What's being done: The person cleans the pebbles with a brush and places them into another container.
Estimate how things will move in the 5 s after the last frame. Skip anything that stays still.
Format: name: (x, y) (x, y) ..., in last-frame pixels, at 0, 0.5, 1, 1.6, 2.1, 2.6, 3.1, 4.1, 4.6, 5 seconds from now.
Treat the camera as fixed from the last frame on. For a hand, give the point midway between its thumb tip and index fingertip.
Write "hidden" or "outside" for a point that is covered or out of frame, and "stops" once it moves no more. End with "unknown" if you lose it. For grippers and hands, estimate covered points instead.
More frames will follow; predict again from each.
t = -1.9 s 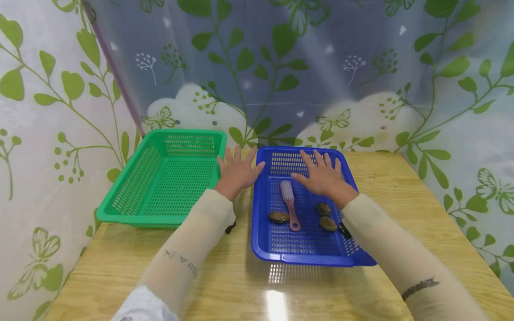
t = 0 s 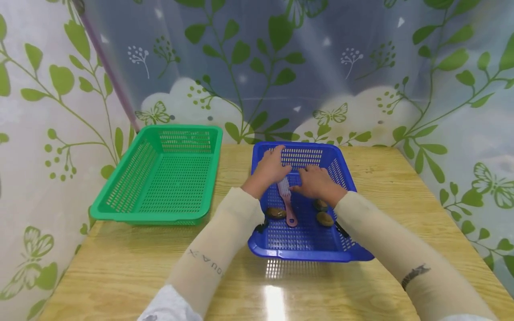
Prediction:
pink brush with white bristles: (287, 201) (287, 201) (287, 201) (287, 193) (288, 192) (288, 192) (296, 177) (312, 155) (310, 149) (300, 155)
brown pebble: (275, 212) (275, 212) (275, 212) hidden hidden hidden hidden (293, 167) (285, 157) (285, 159)
left hand: (285, 155) (283, 184) (285, 203) (285, 199) (288, 203) (284, 201) (288, 208) (289, 159) (282, 153) (282, 157)
right hand: (294, 178) (293, 193) (292, 199) (293, 201) (294, 198) (293, 197) (300, 185) (312, 156) (310, 153) (303, 156)

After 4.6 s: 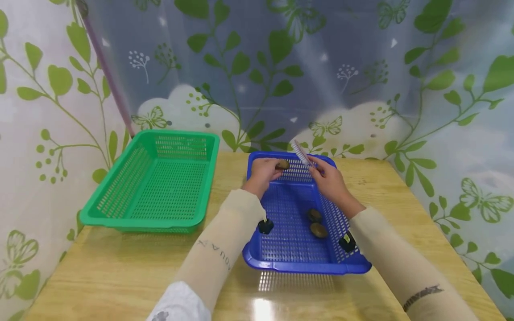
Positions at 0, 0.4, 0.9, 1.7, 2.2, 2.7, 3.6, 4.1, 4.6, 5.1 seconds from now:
pink brush with white bristles: (306, 158) (296, 164) (298, 164) (293, 166) (295, 165) (300, 161) (295, 167) (301, 163) (292, 167) (298, 166)
right hand: (306, 162) (299, 164) (299, 166) (295, 168) (297, 167) (301, 164) (298, 168) (303, 165) (296, 171) (302, 177)

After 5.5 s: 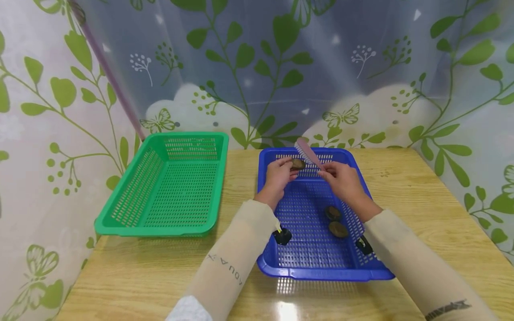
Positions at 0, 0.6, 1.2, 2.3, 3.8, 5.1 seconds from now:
pink brush with white bristles: (312, 157) (303, 166) (305, 168) (308, 163) (306, 169) (302, 167)
right hand: (317, 169) (308, 178) (310, 181) (313, 174) (313, 186) (310, 183)

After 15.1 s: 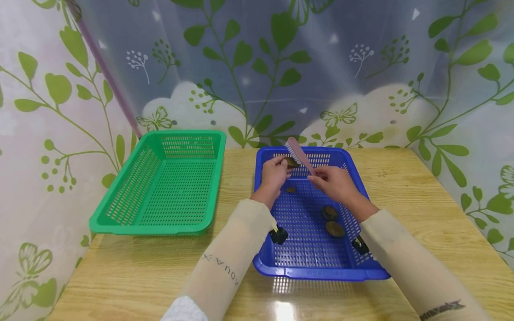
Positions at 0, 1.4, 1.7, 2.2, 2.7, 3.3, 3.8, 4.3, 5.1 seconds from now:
pink brush with white bristles: (302, 158) (303, 157) (296, 160) (299, 161) (313, 156) (295, 161) (300, 161) (306, 159) (308, 151)

